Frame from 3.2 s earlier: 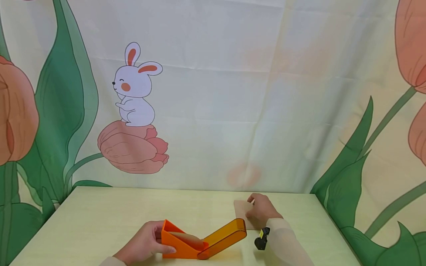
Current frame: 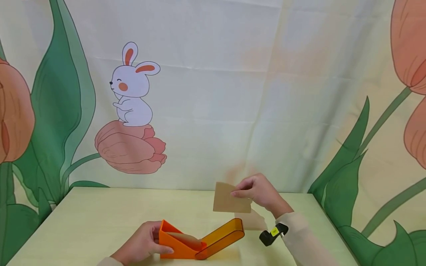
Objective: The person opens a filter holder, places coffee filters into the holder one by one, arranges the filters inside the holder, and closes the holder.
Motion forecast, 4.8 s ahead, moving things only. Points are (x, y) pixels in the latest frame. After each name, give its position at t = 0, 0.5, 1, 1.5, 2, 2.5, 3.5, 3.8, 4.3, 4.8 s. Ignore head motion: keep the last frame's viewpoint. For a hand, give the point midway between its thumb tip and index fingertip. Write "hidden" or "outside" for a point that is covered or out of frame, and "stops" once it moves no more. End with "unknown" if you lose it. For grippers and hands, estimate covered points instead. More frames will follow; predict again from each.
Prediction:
brown paper coffee filter: (231, 199) (225, 200) (216, 203) (203, 211) (196, 217) (189, 221) (183, 227) (182, 228) (182, 230) (180, 232)
right hand: (225, 187) (220, 188) (213, 191) (202, 197) (195, 202) (189, 206) (182, 214) (183, 215) (183, 219) (182, 222)

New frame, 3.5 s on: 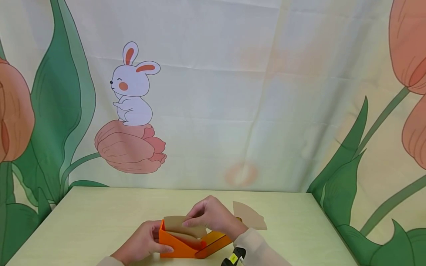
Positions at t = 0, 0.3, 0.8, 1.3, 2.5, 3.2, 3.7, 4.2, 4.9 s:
brown paper coffee filter: (183, 226) (183, 227) (182, 229) (180, 231) (180, 235) (182, 236) hidden hidden hidden
right hand: (183, 213) (183, 215) (183, 218) (182, 221) (182, 229) (184, 224) (190, 216) (204, 199) (230, 192)

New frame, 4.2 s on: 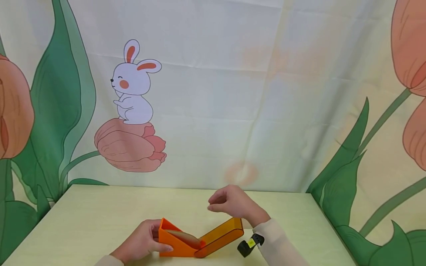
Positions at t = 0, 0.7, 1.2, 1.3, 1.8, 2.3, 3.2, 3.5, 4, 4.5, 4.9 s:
brown paper coffee filter: (248, 215) (248, 215) (245, 214) (244, 214) (243, 214) (243, 214) (244, 213) (244, 213) (248, 215) (250, 210) (247, 206)
right hand: (204, 198) (230, 192) (240, 200) (240, 201) (238, 202) (239, 204) (238, 202) (239, 202) (239, 203) (241, 197) (239, 195)

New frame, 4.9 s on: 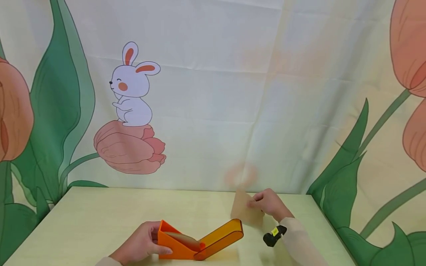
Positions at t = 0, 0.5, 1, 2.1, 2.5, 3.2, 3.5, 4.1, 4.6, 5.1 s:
brown paper coffee filter: (246, 208) (243, 206) (237, 204) (216, 206) (209, 210) (197, 220) (193, 221) (187, 224) (184, 227) (182, 228)
right hand: (239, 197) (236, 193) (232, 194) (213, 196) (208, 200) (197, 207) (193, 209) (186, 213) (183, 217) (183, 220)

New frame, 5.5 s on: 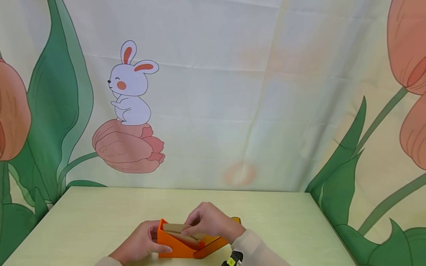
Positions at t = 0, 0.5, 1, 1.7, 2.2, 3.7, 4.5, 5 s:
right hand: (181, 223) (179, 227) (178, 228) (178, 228) (191, 217) (218, 212) (186, 207) (167, 211)

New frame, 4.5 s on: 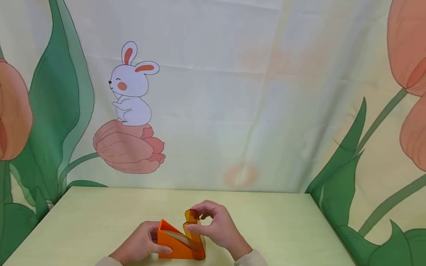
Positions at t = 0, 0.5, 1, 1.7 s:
right hand: (186, 209) (167, 212) (163, 215) (163, 215)

